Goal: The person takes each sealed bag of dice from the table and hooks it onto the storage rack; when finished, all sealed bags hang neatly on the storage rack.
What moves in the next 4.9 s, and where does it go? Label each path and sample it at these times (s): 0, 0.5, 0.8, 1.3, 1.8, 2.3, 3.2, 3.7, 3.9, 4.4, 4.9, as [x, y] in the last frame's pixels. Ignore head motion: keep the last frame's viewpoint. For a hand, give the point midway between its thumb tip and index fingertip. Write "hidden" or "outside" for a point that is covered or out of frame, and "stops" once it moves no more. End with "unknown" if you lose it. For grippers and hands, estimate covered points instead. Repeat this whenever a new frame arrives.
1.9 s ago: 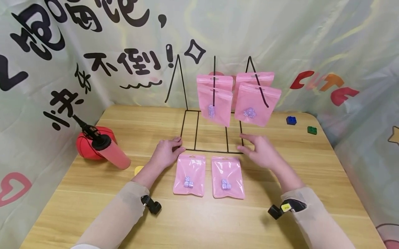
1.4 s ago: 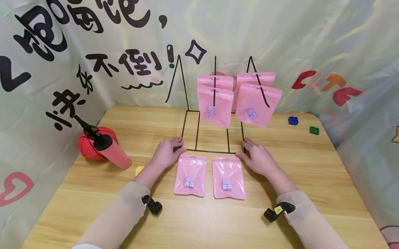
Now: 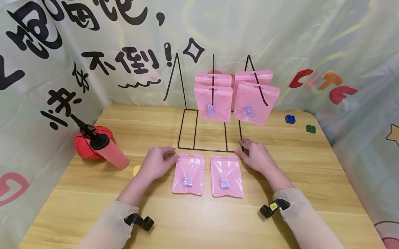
pink sealed bag of dice: [188, 174] [188, 174] [188, 174] [190, 170] [192, 162] [184, 145] [167, 122] [168, 117] [168, 114] [171, 102] [173, 93]
left hand: [180, 154] [181, 164] [182, 166] [183, 161] [185, 153] [172, 138] [154, 116] [155, 111] [157, 108] [161, 96] [163, 88]

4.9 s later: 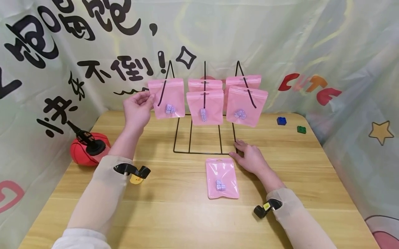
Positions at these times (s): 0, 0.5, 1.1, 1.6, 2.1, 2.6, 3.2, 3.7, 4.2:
pink sealed bag of dice: [222, 178] [222, 178] [222, 178] [222, 178] [222, 178] [223, 178] [216, 164] [209, 156] [193, 143]
left hand: [158, 94] [155, 95] [163, 131] [192, 160] [210, 174] [214, 174] [206, 163] [200, 156] [181, 145]

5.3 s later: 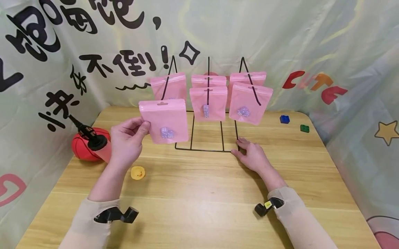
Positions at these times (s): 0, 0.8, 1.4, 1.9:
pink sealed bag of dice: [165, 122] [165, 117] [168, 110] [169, 106]
left hand: [152, 122] [153, 117] [157, 109] [158, 105]

